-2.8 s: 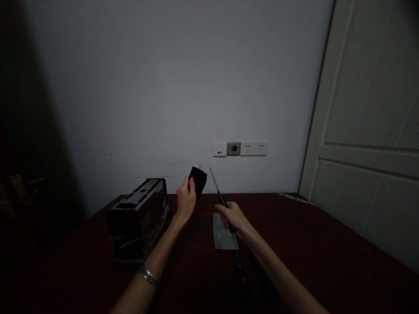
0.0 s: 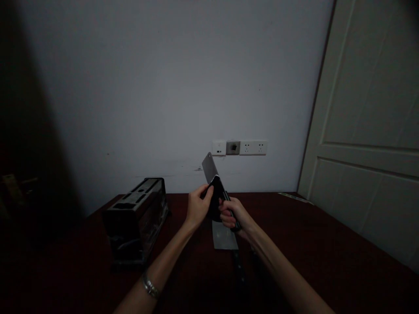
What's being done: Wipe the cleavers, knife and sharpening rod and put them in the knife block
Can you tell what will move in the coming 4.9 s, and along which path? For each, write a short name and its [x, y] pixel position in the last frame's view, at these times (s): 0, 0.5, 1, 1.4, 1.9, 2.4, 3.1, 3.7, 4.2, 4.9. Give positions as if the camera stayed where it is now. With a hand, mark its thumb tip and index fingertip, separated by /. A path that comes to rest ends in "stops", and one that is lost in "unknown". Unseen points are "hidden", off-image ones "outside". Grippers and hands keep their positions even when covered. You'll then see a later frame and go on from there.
black and white wiping cloth: [215, 197] [218, 190] [223, 191] [216, 194] [190, 185] [184, 184] [216, 198] [218, 195] [218, 196] [216, 199]
cleaver with a hole in the blade: [212, 172] [214, 170] [213, 172] [216, 168] [218, 178] [216, 175] [219, 172] stops
left hand: [213, 188]/[216, 191] [216, 193]/[220, 192] [222, 195]/[228, 193] [215, 186]/[218, 184] [186, 173]/[188, 175] [180, 172]/[181, 173] [214, 192]/[217, 192] [219, 195]/[224, 189] [219, 197]/[224, 188] [215, 191]/[220, 191]
right hand: [220, 208]/[220, 203] [223, 215]/[224, 210] [222, 216]/[229, 218] [224, 212]/[224, 205] [226, 204]/[227, 198] [226, 189]/[221, 192] [230, 188]/[225, 192] [229, 188]/[223, 197] stops

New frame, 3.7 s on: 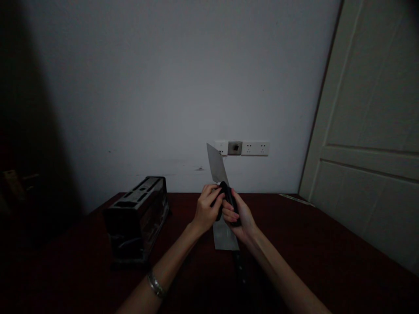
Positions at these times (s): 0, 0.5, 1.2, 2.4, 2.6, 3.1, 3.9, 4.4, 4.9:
black and white wiping cloth: [220, 195] [221, 197] [219, 200] [212, 189] [214, 188] [224, 190] [212, 197] [199, 238] [201, 291]
cleaver with a hole in the blade: [219, 173] [220, 171] [219, 171] [231, 177] [228, 176] [224, 173] [228, 174] [235, 172] [236, 170]
left hand: [222, 196]/[227, 189] [221, 197]/[227, 189] [217, 191]/[223, 192] [208, 186]/[211, 184] [211, 188]/[214, 186] [222, 196]/[227, 194] [209, 189]/[212, 188] [201, 225]/[203, 227] [202, 305]/[202, 299]
right hand: [231, 189]/[225, 197] [231, 188]/[227, 198] [231, 189]/[226, 197] [224, 205]/[226, 202] [221, 211]/[224, 205] [218, 212]/[223, 208] [222, 209]/[225, 203] [228, 201]/[230, 197] [228, 203]/[229, 197]

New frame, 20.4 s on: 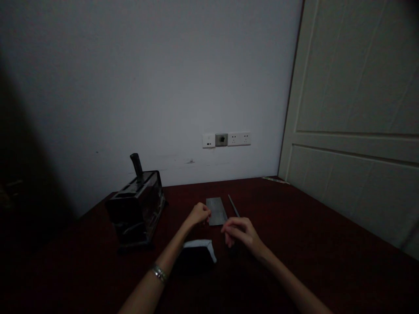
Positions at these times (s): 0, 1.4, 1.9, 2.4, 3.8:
long rectangular cleaver with black handle: [219, 217] [217, 212] [215, 207] [211, 177] [202, 169]
left hand: [209, 214]/[210, 218] [230, 225]/[230, 225] [220, 215]/[219, 222] [209, 188]/[211, 197] [199, 182]/[203, 191]
right hand: [225, 227]/[223, 235] [235, 215]/[232, 223] [235, 216]/[231, 225] [229, 223]/[227, 232] [200, 280]/[191, 261]

